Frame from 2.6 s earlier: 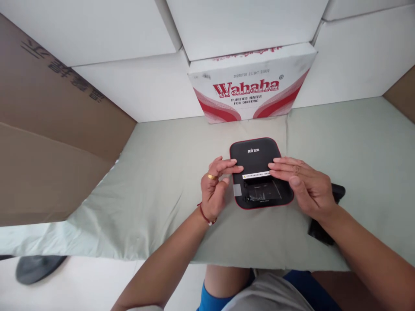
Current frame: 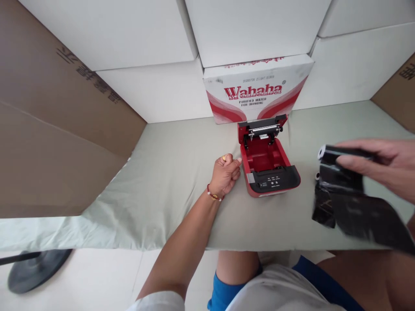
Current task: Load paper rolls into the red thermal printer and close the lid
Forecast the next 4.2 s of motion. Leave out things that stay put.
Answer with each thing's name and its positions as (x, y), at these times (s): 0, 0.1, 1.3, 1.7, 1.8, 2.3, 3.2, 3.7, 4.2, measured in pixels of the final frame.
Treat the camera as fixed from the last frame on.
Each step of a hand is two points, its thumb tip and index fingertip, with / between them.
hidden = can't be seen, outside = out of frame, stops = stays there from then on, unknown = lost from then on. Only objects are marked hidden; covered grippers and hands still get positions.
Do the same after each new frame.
red and black thermal printer lid: (262, 129) (262, 129) (262, 129) (262, 129) (262, 129) (259, 130) (264, 149) (261, 129) (261, 129)
black paper roll with white core: (347, 173) (336, 178) hidden (305, 213) stops
black paper roll with white core: (324, 209) (324, 209) (299, 183) (263, 162) (262, 163) (263, 165) (271, 176) stops
left hand: (245, 159)/(224, 167) (246, 161)/(224, 167) (227, 153)/(226, 168) (273, 194)/(278, 184) (273, 193)/(280, 185) (276, 197)/(295, 187) (245, 169)/(247, 156) (251, 175)/(247, 158) unknown
right hand: (330, 166)/(325, 162) (324, 171)/(318, 167) (285, 168)/(275, 157) (263, 155)/(256, 151) (262, 155)/(254, 151) (280, 116)/(269, 115) (293, 170)/(277, 163) (301, 196)/(281, 185) (294, 190)/(283, 186)

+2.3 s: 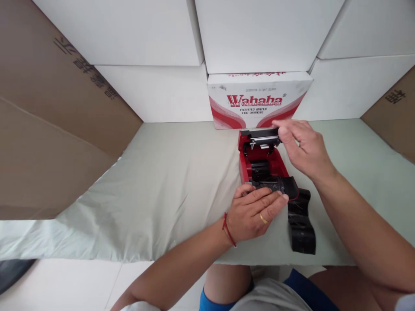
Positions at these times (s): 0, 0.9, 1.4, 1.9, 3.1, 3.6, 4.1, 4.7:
red and black thermal printer lid: (261, 138) (265, 158) (262, 138) stops
black paper roll with white core: (301, 219) (301, 219) (301, 219) (301, 219) (301, 219) (301, 219) (305, 193) (261, 174)
black paper roll with white core: (263, 174) (271, 186) (271, 186) (271, 186) (302, 168) (321, 211) (320, 228) (320, 228)
left hand: (275, 208)/(295, 200) (245, 177)/(248, 164) (250, 183)/(247, 166) unknown
right hand: (283, 127)/(271, 125) (293, 181)/(277, 173) (301, 209)/(280, 196) (293, 202)/(283, 197) (314, 171)/(302, 155) (306, 186)/(298, 181) (302, 186)/(294, 171) (260, 164)/(253, 159)

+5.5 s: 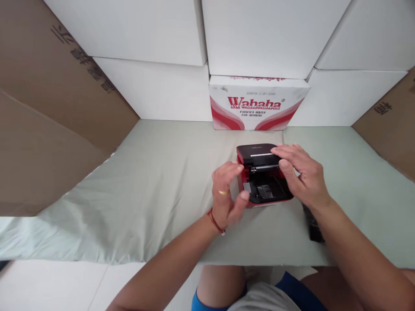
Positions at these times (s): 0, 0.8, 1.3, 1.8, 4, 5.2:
black paper roll with white core: (263, 187) (263, 187) (263, 187) (262, 177) (300, 239) (300, 239)
black paper roll with white core: (314, 226) (314, 226) (314, 226) (314, 226) hidden (264, 180)
left hand: (248, 196)/(246, 172) (249, 186)/(241, 165) (251, 187)/(235, 150) (226, 160)/(232, 150) (232, 163)/(226, 180) (268, 209)/(279, 205)
right hand: (280, 163)/(270, 154) (284, 195)/(271, 187) (290, 205)/(275, 197) (264, 165)/(260, 168) unknown

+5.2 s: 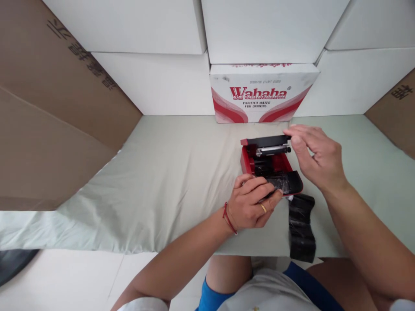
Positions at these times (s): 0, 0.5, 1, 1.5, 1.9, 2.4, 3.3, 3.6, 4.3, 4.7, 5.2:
red and black thermal printer lid: (267, 143) (265, 155) (264, 133) (264, 133) (264, 133) (264, 133) (264, 133) (264, 133) (264, 133) (264, 133) (266, 152)
black paper roll with white core: (302, 225) (302, 225) (302, 225) (302, 225) (302, 225) (302, 225) (298, 219) (317, 200) (263, 168) (264, 171) (278, 183)
black paper roll with white core: (268, 173) (280, 177) (280, 177) (280, 177) (271, 172) (301, 169) (333, 217) stops
left hand: (273, 201)/(283, 197) (262, 189)/(264, 164) (253, 180)/(248, 156) (255, 180)/(237, 143) (216, 148)/(231, 140) (229, 160)/(212, 166) (236, 161)/(218, 167) (238, 155)/(222, 170) (274, 203)/(284, 193) (273, 202)/(283, 199) (268, 197)/(274, 181)
right hand: (292, 140)/(278, 134) (296, 173)/(279, 169) (296, 185)/(276, 179) (298, 195)/(283, 192) (271, 160)/(270, 164) (301, 166)/(295, 156) (299, 202)/(290, 195) (319, 188)/(305, 171) (262, 159)/(255, 156) (283, 120)/(285, 98) (293, 174)/(275, 165)

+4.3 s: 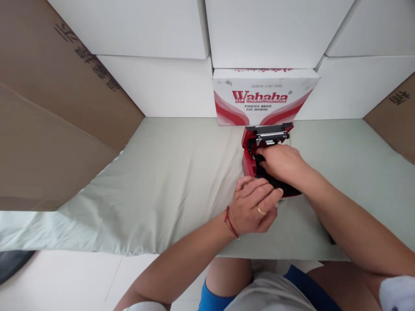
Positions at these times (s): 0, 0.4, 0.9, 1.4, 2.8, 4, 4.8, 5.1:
red and black thermal printer lid: (267, 135) (267, 135) (268, 155) (270, 158) (268, 136) stops
black paper roll with white core: (265, 170) (265, 173) (280, 185) (280, 185) (268, 174) (314, 217) (307, 231) (307, 231)
black paper roll with white core: (335, 220) (335, 220) (335, 220) (335, 220) (335, 220) (335, 220) (328, 198) (274, 173)
left hand: (275, 205)/(286, 196) (275, 204)/(285, 202) (270, 199)/(276, 183) (250, 177)/(252, 168) (229, 151)/(238, 147) (225, 150)/(233, 150) (231, 154)/(234, 161) (265, 196)/(272, 183)
right hand: (263, 161)/(257, 158) (286, 123)/(287, 102) (294, 177)/(277, 168) (304, 174)/(280, 172) (269, 159)/(263, 164) (308, 196)/(302, 188) (327, 188)/(323, 169) (270, 164)/(260, 152)

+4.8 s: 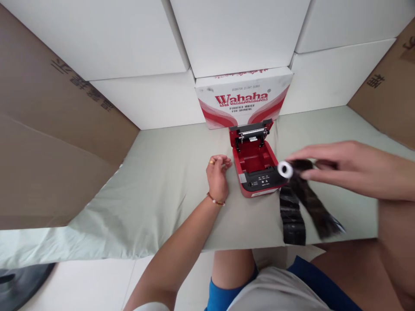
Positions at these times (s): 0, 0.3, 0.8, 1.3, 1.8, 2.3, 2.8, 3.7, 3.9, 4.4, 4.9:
red and black thermal printer lid: (251, 133) (251, 133) (251, 133) (253, 151) (255, 150) (250, 132) stops
black paper roll with white core: (292, 216) (292, 216) (292, 216) (292, 216) (292, 216) (292, 216) (292, 216) (292, 216) (292, 216) (292, 216) (272, 191)
black paper roll with white core: (304, 181) (258, 166) (257, 169) (262, 179) (260, 172) (260, 172) (260, 172) (258, 163) (270, 171) (310, 197) (305, 207)
left hand: (220, 154)/(224, 160) (251, 187)/(255, 175) (263, 193)/(272, 183) (260, 194)/(272, 188) (235, 174)/(241, 158) (244, 177)/(225, 147) (243, 176)/(227, 146) (229, 165)/(221, 167) (231, 164)/(219, 172) (231, 164)/(222, 172) (234, 165)/(227, 173)
right hand: (308, 173)/(305, 157) (257, 158)/(248, 149) (263, 126)/(253, 129) (277, 156)/(261, 161) (281, 163)/(266, 164) (278, 188)/(265, 183) (273, 186)/(267, 185) (264, 159)/(262, 153) unknown

